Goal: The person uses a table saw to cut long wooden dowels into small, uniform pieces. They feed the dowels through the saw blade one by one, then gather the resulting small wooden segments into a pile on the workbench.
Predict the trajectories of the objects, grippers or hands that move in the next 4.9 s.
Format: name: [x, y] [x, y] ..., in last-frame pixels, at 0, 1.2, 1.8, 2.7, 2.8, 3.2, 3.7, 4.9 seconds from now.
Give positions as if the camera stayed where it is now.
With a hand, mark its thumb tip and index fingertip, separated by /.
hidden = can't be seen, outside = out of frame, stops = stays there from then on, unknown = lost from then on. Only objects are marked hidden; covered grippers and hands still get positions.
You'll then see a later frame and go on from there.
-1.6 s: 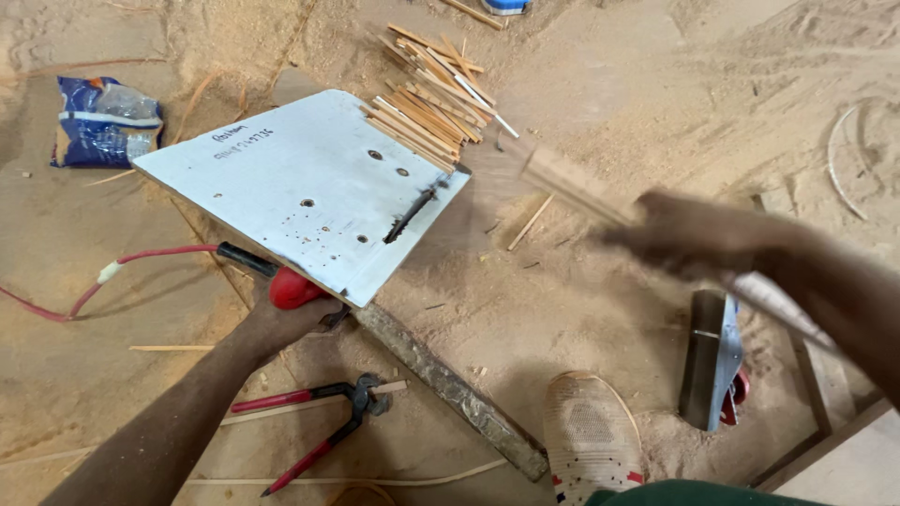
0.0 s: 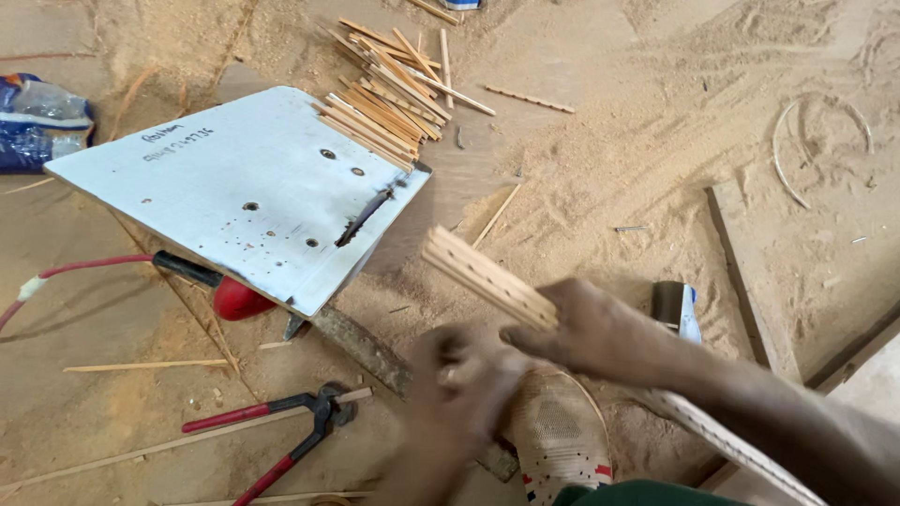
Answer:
bundle of thin wooden dowels: [619, 363] [619, 299] [552, 266] [534, 274] [533, 276] [546, 286] [549, 305] [606, 346]
left hand: [503, 375]/[458, 351] [502, 345]/[487, 368] [257, 332]/[239, 286] [270, 326]/[249, 280] [273, 327]/[253, 274] [277, 323]/[249, 264] [279, 324]/[257, 269] [476, 360]/[460, 348]
right hand: [514, 340]/[541, 351] [597, 317]/[625, 338] [514, 272]/[545, 291] [481, 269]/[506, 282] [484, 271]/[510, 283] [481, 275]/[505, 285] [478, 290]/[507, 303] [535, 323]/[559, 320]

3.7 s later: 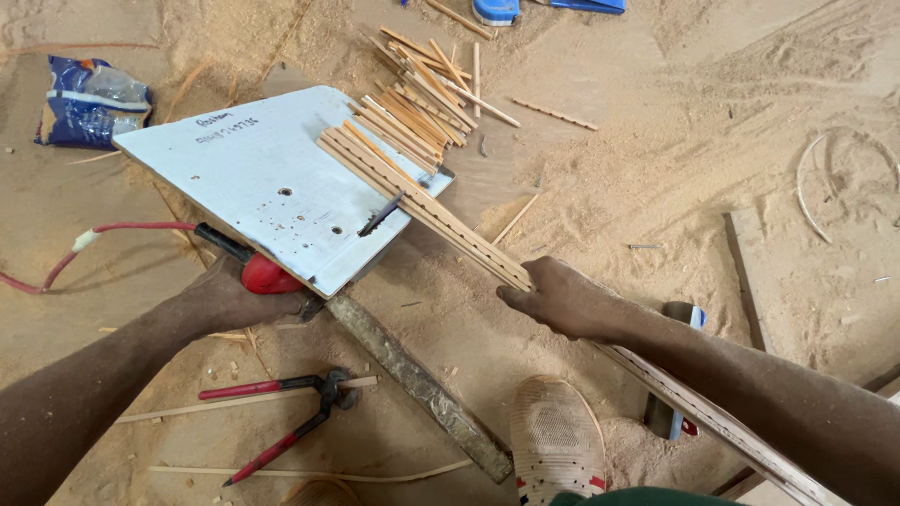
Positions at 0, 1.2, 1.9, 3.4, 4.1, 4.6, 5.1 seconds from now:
bundle of thin wooden dowels: [570, 315] [624, 361] [624, 300] [544, 268] [532, 272] [526, 271] [523, 275]
left hand: [308, 306]/[291, 252] [494, 361]/[478, 348] [597, 190]/[595, 222] [314, 301]/[306, 277] [315, 299]/[307, 271] [312, 301]/[309, 272] [312, 298]/[314, 279]
right hand: [501, 293]/[528, 309] [555, 330]/[579, 331] [620, 340]/[627, 345] [520, 274]/[536, 280] [523, 285]/[540, 291] [522, 293]/[537, 300] [519, 294]/[536, 297]

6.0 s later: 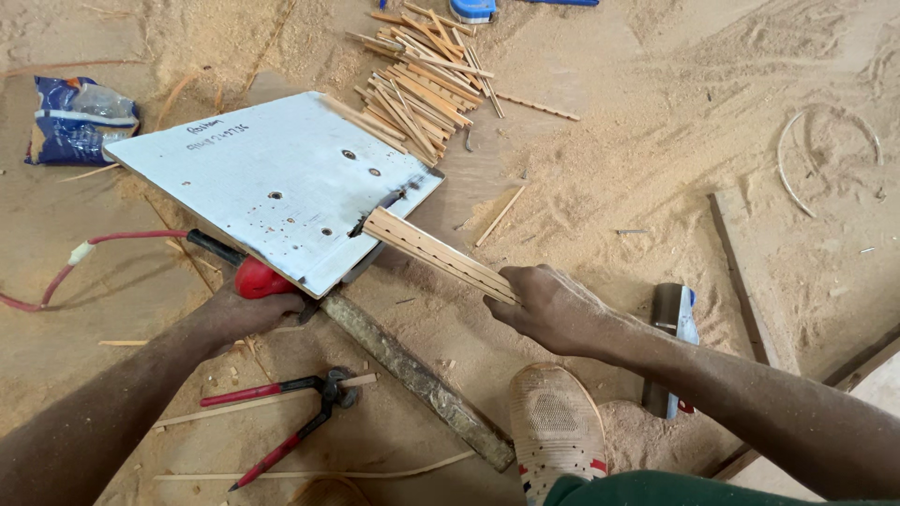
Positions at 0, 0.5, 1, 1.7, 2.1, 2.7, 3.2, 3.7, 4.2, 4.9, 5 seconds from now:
bundle of thin wooden dowels: [541, 306] [541, 311] [589, 364] [568, 287] [515, 257] [499, 256] [500, 259] [495, 264] [495, 281] [558, 338] [556, 346]
left hand: [303, 307]/[300, 294] [305, 306]/[302, 288] [519, 369]/[505, 351] [533, 240]/[536, 267] [324, 358]/[300, 369] [318, 323]/[303, 293] [315, 319]/[305, 300] [309, 320]/[304, 305] [310, 322]/[309, 300] [394, 358]/[376, 352] [484, 360]/[471, 363]
right hand: [492, 307]/[506, 302] [489, 308]/[501, 300] [546, 362]/[562, 374] [589, 344]/[606, 362] [517, 281]/[539, 292] [506, 283]/[530, 294] [510, 286]/[531, 295] [504, 290]/[526, 301] [503, 304]/[523, 316] [536, 345]/[558, 358] [538, 355]/[557, 369]

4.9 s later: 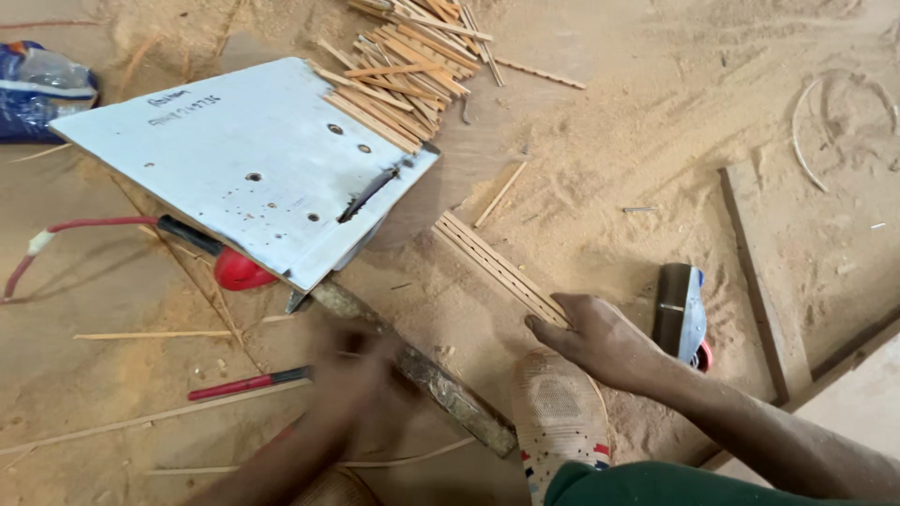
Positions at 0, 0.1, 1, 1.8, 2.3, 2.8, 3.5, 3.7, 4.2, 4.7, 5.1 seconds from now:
bundle of thin wooden dowels: [555, 318] [553, 325] [546, 285] [571, 300] [573, 303] [598, 281] [612, 70] [526, 67] [530, 68] [592, 142] [591, 183]
left hand: [389, 338]/[371, 332] [481, 339]/[468, 343] [536, 236]/[531, 279] [560, 217]/[522, 184] [539, 198]/[508, 183] [515, 196]/[490, 193] [496, 189]/[523, 198] [498, 216]/[523, 224] [505, 213]/[522, 222] [494, 142]/[542, 144] [495, 110]/[513, 137]
right hand: [533, 324]/[556, 337] [535, 335]/[554, 348] [548, 317]/[549, 308] [599, 340]/[579, 368] [587, 331]/[576, 356] [620, 270]/[574, 276] [558, 41]/[568, 88] [483, 39]/[506, 75] [471, 69]/[489, 105] [592, 92]/[592, 133] [607, 221]/[605, 165]

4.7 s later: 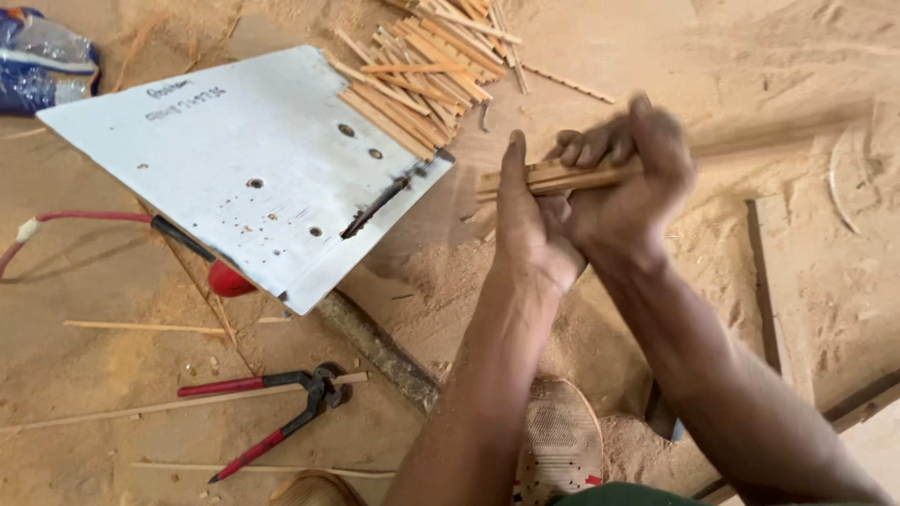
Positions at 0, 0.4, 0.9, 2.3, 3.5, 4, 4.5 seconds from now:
bundle of thin wooden dowels: [626, 163] [617, 207] [572, 252] [556, 230] [436, 158] [428, 164] [435, 168]
left hand: [515, 146]/[567, 154] [521, 111]/[538, 145] [578, 155]/[568, 196] [566, 217]/[533, 209] [302, 276]/[293, 239] [296, 266]/[289, 252] [304, 264]/[295, 243]
right hand: [637, 109]/[630, 155] [630, 253]/[635, 188] [582, 298]/[574, 292] [559, 280]/[563, 319] [438, 192]/[456, 201] [437, 203]/[459, 225] [441, 203]/[464, 220]

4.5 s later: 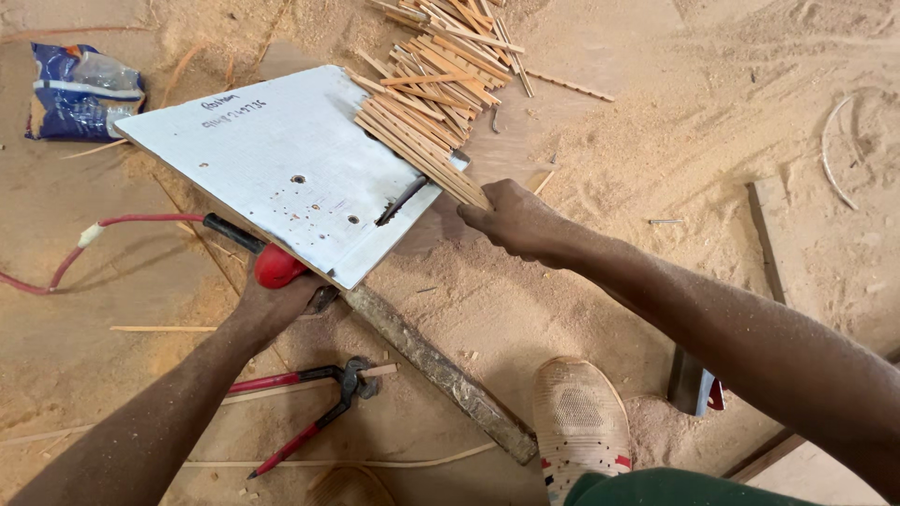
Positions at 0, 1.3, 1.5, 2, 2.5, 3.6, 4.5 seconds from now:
bundle of thin wooden dowels: [453, 177] [450, 199] [448, 200] [449, 202] [449, 212] [544, 264] [594, 244]
left hand: [334, 276]/[324, 256] [330, 278]/[320, 255] [329, 278]/[321, 255] [329, 275]/[321, 253] [328, 273]/[321, 254] [332, 306]/[292, 289] [575, 398]/[553, 369]
right hand: [460, 210]/[483, 225] [452, 219]/[459, 248] [450, 217]/[474, 240] [451, 219]/[479, 241] [449, 224]/[477, 250] [517, 253]/[521, 286] [574, 252]/[601, 276]

